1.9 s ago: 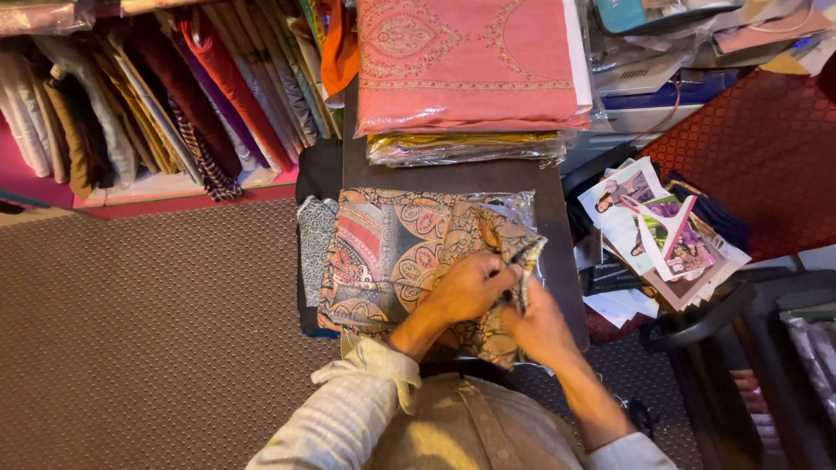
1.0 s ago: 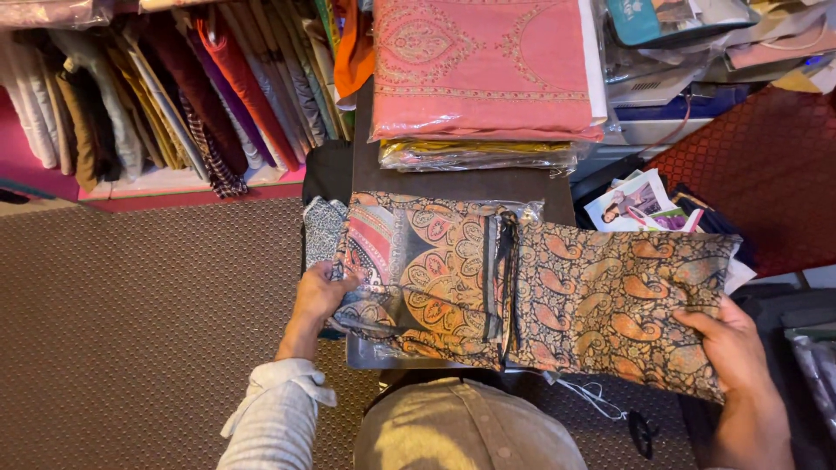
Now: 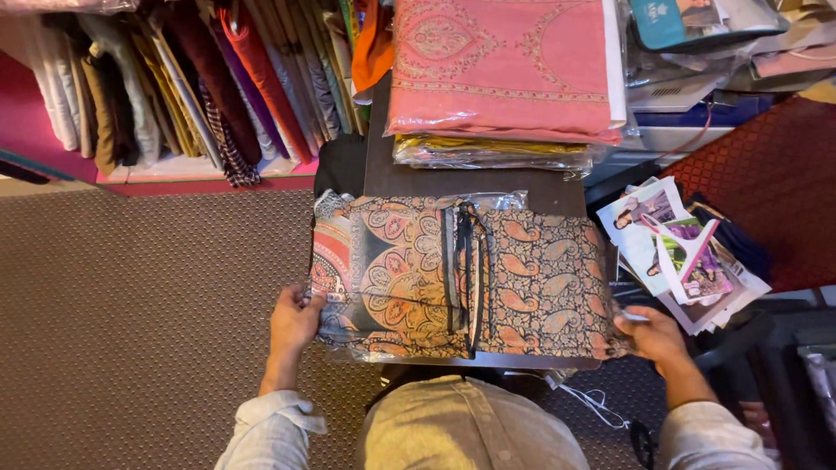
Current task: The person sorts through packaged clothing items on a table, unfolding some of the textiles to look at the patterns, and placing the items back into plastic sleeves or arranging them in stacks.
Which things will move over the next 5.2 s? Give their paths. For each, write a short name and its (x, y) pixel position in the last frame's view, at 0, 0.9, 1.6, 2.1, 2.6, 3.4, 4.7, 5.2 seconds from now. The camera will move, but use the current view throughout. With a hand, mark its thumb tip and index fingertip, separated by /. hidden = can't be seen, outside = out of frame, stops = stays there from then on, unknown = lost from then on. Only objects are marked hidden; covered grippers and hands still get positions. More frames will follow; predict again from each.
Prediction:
paisley garment with grey embroidered panel: (516, 285) (356, 264) stops
orange patterned shawl with black border: (389, 277) (394, 252) (444, 284) (493, 296) (494, 290) (509, 268) (492, 300) (497, 278)
left hand: (323, 294)/(305, 287) (402, 272)/(394, 277) (508, 350)/(512, 324) (426, 339)/(425, 316) (441, 311)/(442, 303) (365, 281)/(362, 270) (379, 277)/(372, 270) (394, 263)/(385, 252)
right hand: (615, 319)/(624, 310) (500, 305)/(497, 290) (504, 275)/(482, 279) (559, 297)/(569, 279) (484, 360)/(493, 299) (649, 225)/(629, 215) (620, 277)/(627, 282) (620, 267)/(624, 279)

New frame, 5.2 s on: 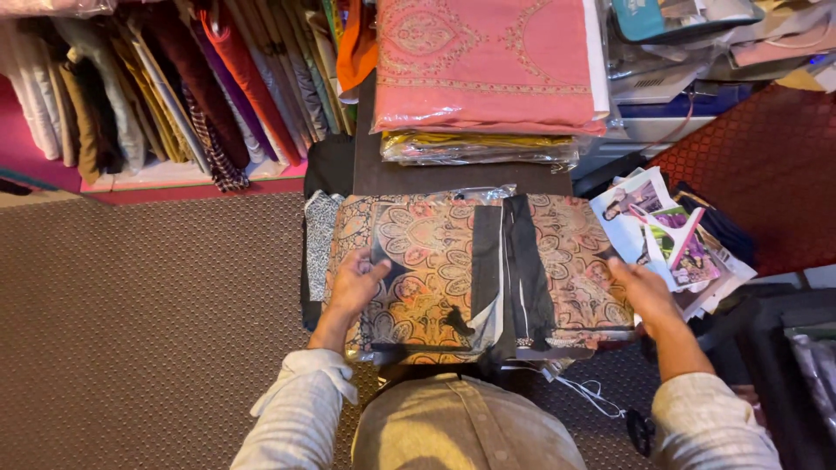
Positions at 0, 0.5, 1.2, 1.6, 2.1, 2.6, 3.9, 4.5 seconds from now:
paisley garment with grey embroidered panel: (353, 228) (353, 228) (353, 228) (353, 228) (410, 280) (456, 278) (516, 276) (516, 276)
orange patterned shawl with black border: (490, 274) (483, 275) (437, 278) (448, 288) (534, 300) (649, 313) (413, 282) (411, 283)
left hand: (388, 263)/(378, 253) (378, 270)/(366, 255) (392, 298)/(378, 284) (407, 318)/(401, 308) (354, 290)/(331, 286) (336, 285)/(340, 302) (372, 255)/(363, 248) (370, 328)/(364, 307)
right hand: (608, 259)/(613, 271) (585, 265)/(603, 227) (487, 308)/(502, 279) (469, 295)/(485, 287) (578, 317)/(568, 312) (688, 326)/(665, 299) (449, 315)/(451, 305) (562, 335)/(560, 357)

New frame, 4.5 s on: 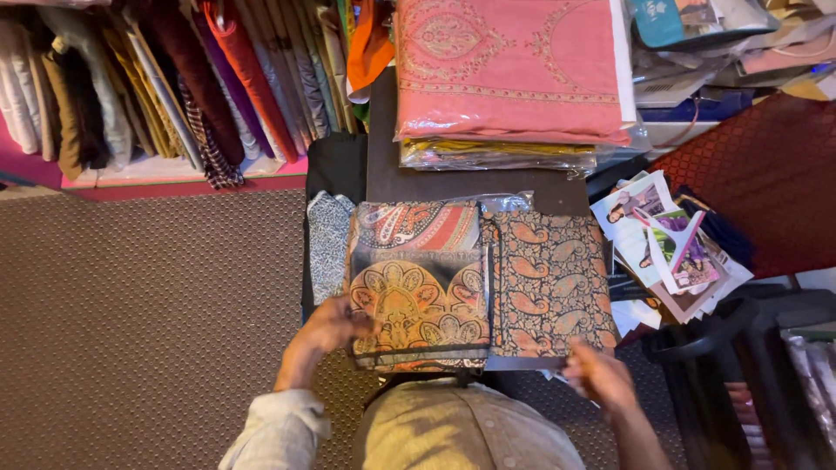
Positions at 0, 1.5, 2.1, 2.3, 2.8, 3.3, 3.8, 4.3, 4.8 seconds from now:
paisley garment with grey embroidered panel: (529, 285) (604, 293) (463, 277) (460, 283) (456, 284) (453, 286) (468, 272) (511, 245) (478, 276)
orange patterned shawl with black border: (421, 285) (478, 286) hidden hidden hidden hidden hidden hidden hidden
left hand: (380, 330)/(374, 309) (361, 299)/(355, 289) (413, 275)/(384, 268) (411, 284)/(407, 270) (391, 286)/(374, 286) (393, 282)/(363, 276) (439, 255)/(422, 249) (537, 312)/(539, 302) (433, 290)/(414, 266)
right hand: (571, 341)/(568, 362) (735, 306)/(731, 274) (470, 354)/(465, 317) (506, 335)/(507, 301) (535, 307)/(545, 290) (522, 309)/(542, 292) (523, 305)/(538, 293) (575, 279)/(546, 276) (530, 295)/(536, 287)

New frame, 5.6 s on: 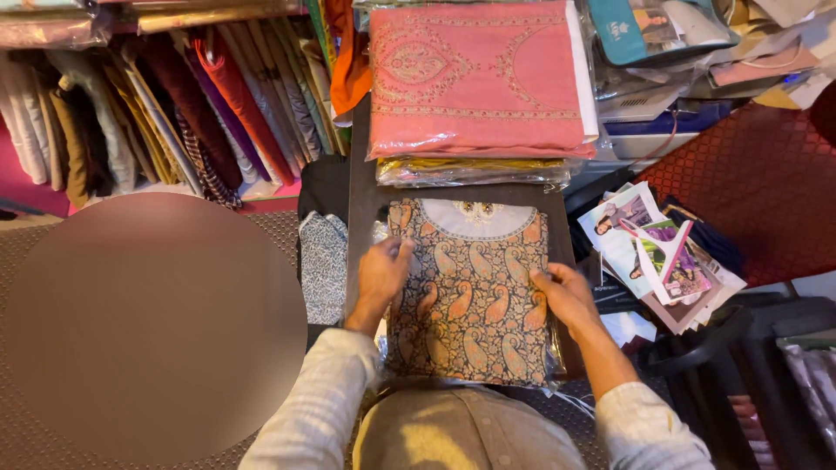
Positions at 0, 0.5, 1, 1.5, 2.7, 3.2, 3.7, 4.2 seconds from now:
paisley garment with grey embroidered panel: (468, 290) (468, 294) (471, 292) (468, 296) (463, 291) (466, 288) (499, 277) (543, 302)
clear plastic sleeve: (381, 333) (381, 333) (381, 333) (381, 333) (381, 333) (381, 333) (381, 333) (438, 302)
Jade Aiman catalog card: hidden hidden hidden hidden hidden hidden (414, 297) (445, 289)
left hand: (410, 239)/(406, 243) (415, 203)/(400, 211) (400, 202)/(394, 207) (410, 208)/(401, 210) (419, 317)/(383, 291) (426, 305)/(405, 297) (492, 335)/(497, 315) (419, 317)/(385, 282)
right hand: (525, 270)/(529, 270) (525, 221)/(537, 230) (533, 206)/(534, 208) (518, 223)/(527, 226) (507, 319)/(537, 282) (506, 279)/(538, 242) (460, 286)/(466, 280) (539, 282)/(552, 277)

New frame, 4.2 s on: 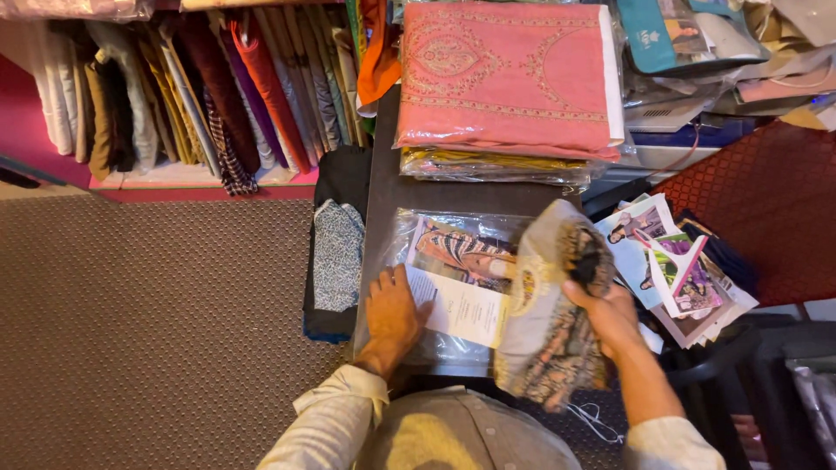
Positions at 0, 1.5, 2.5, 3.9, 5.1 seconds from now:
paisley garment with grey embroidered panel: (555, 303) (608, 339) (613, 404) (501, 365) (464, 335)
clear plastic sleeve: (451, 290) (453, 295) (448, 326) (415, 296) (409, 313)
Jade Aiman catalog card: (457, 281) (433, 279) (437, 272) (423, 257) (450, 235)
left hand: (429, 306)/(399, 268) (398, 310)/(388, 308) (449, 321)/(424, 322) (402, 327)/(410, 309) (442, 311)/(445, 289)
right hand: (553, 282)/(566, 279) (605, 322)/(617, 323) (628, 424)/(618, 404) (507, 369)/(503, 354) (430, 308)/(438, 298)

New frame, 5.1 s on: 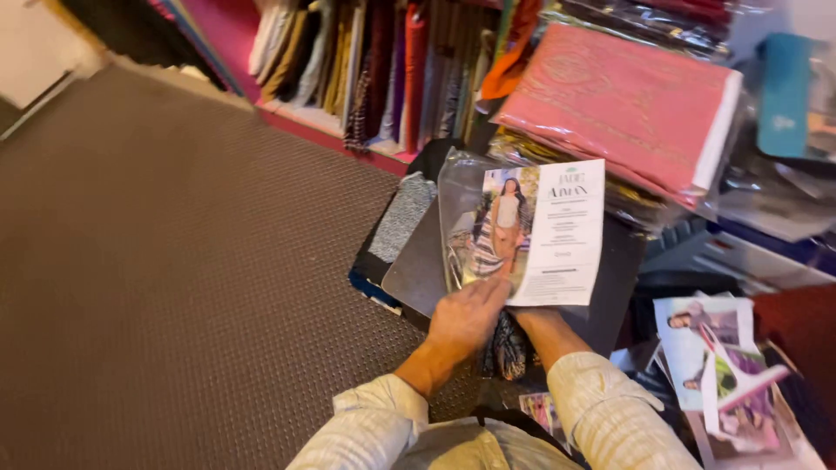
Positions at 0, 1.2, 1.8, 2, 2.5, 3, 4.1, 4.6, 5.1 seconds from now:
paisley garment with grey embroidered panel: (503, 342) (515, 336) (524, 325) (521, 314) (525, 312) (523, 297) (496, 285) (489, 273) (484, 274)
clear plastic sleeve: (503, 235) (474, 268) (486, 268) (494, 289) (499, 295) (496, 293) (489, 291) stops
Jade Aiman catalog card: (536, 235) (475, 246) (477, 243) (475, 232) (499, 238) (609, 161) (569, 217) stops
left hand: (498, 302)/(508, 285) (446, 327)/(440, 298) (448, 316)/(448, 304) (447, 284)/(447, 280) (472, 279)/(462, 247) (540, 221)/(514, 132) (441, 352)/(433, 337) (439, 366)/(450, 352) (444, 369)/(452, 359)
right hand: (483, 304)/(493, 300) (453, 328)/(458, 324) (443, 325)/(448, 322) (441, 331)/(448, 300) (442, 336)/(455, 331) (444, 333)/(455, 309) (449, 330)/(458, 279) (440, 296)/(445, 243) (430, 306)/(435, 247)

